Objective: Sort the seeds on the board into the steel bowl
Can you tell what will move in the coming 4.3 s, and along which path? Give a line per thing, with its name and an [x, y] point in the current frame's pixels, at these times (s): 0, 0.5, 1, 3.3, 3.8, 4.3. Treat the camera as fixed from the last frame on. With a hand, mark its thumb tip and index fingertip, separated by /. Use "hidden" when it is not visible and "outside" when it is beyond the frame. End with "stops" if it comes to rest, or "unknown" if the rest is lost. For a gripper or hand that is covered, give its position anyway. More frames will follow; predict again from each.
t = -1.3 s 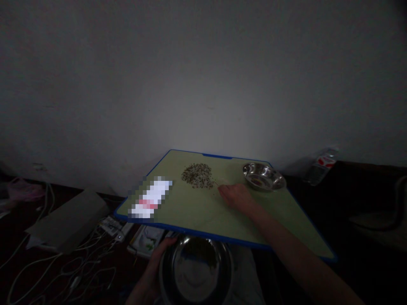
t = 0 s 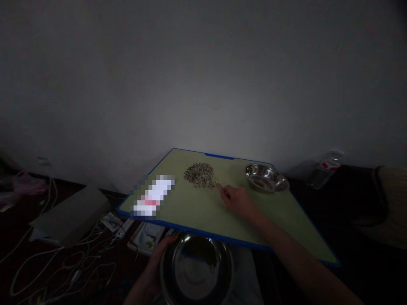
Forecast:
clear pink plastic protractor: [219, 188] [220, 183] [225, 182] [218, 181] stops
right hand: [221, 191]/[224, 196] [222, 184]/[225, 190] [226, 183]/[230, 188] [223, 178]/[224, 181] [224, 180]/[223, 184] [221, 181]/[220, 182]

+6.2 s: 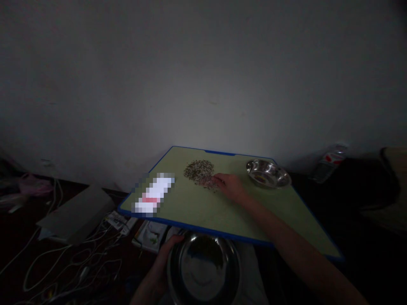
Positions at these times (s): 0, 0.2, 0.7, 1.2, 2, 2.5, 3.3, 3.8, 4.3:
right hand: [214, 180]/[212, 180] [214, 180]/[213, 181] [214, 180]/[212, 182] [213, 181]/[211, 182] [212, 182]/[211, 184] [212, 183]/[211, 185] [213, 184]/[212, 187] stops

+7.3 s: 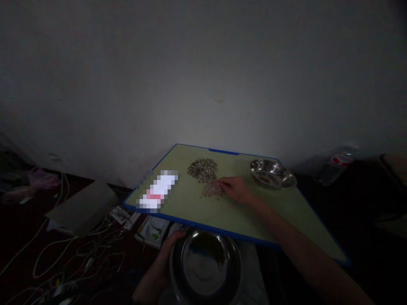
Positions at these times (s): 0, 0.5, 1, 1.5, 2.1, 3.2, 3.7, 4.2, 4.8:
round steel bowl: [207, 264] [205, 264] [205, 264] [205, 263] [204, 260] [202, 258] [201, 258] [199, 258] [196, 256]
clear pink plastic protractor: [212, 189] [226, 181] [226, 182] [225, 186] [231, 190] [224, 209] [223, 206] [225, 195] [218, 195]
left hand: [187, 234]/[190, 236] [187, 235]/[190, 236] [188, 233]/[192, 238] [188, 232]/[193, 237] [187, 231]/[191, 238] [183, 230]/[188, 233] [181, 229]/[188, 232] [179, 228]/[186, 232] [175, 228]/[181, 231]
right hand: [219, 184]/[216, 186] [234, 177]/[233, 182] [232, 178]/[231, 182] [231, 182]/[231, 187] [236, 189]/[234, 190] [229, 206]/[228, 208] [228, 202]/[226, 204] [229, 191]/[228, 194] [223, 190]/[222, 193]

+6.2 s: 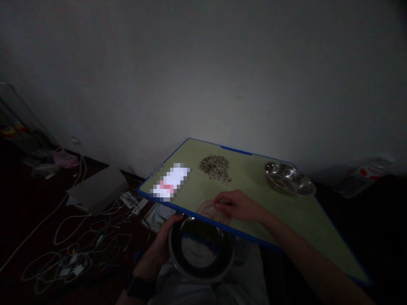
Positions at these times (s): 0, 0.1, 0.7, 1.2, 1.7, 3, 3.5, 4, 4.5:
clear pink plastic protractor: [212, 211] [212, 211] [203, 194] [217, 189] [227, 190] [229, 186] [238, 181] [239, 171] [232, 174]
right hand: [219, 206]/[215, 208] [219, 206]/[215, 208] [210, 206]/[202, 192] [222, 198]/[215, 189] [236, 201]/[226, 190] [243, 199]/[229, 189] [244, 188]/[240, 180] [243, 173]/[244, 172] [235, 173]/[235, 176]

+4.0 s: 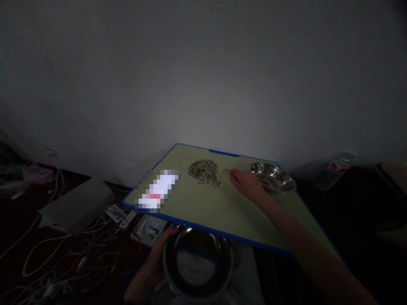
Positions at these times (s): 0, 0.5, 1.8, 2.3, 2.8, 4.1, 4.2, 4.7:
clear pink plastic protractor: [227, 175] [221, 178] [211, 171] [209, 178] [210, 180] [208, 182] stops
right hand: [231, 176]/[232, 175] [224, 177]/[224, 179] [215, 172]/[214, 171] [215, 177]/[212, 177] [215, 178]/[213, 178] [212, 181]/[211, 181] stops

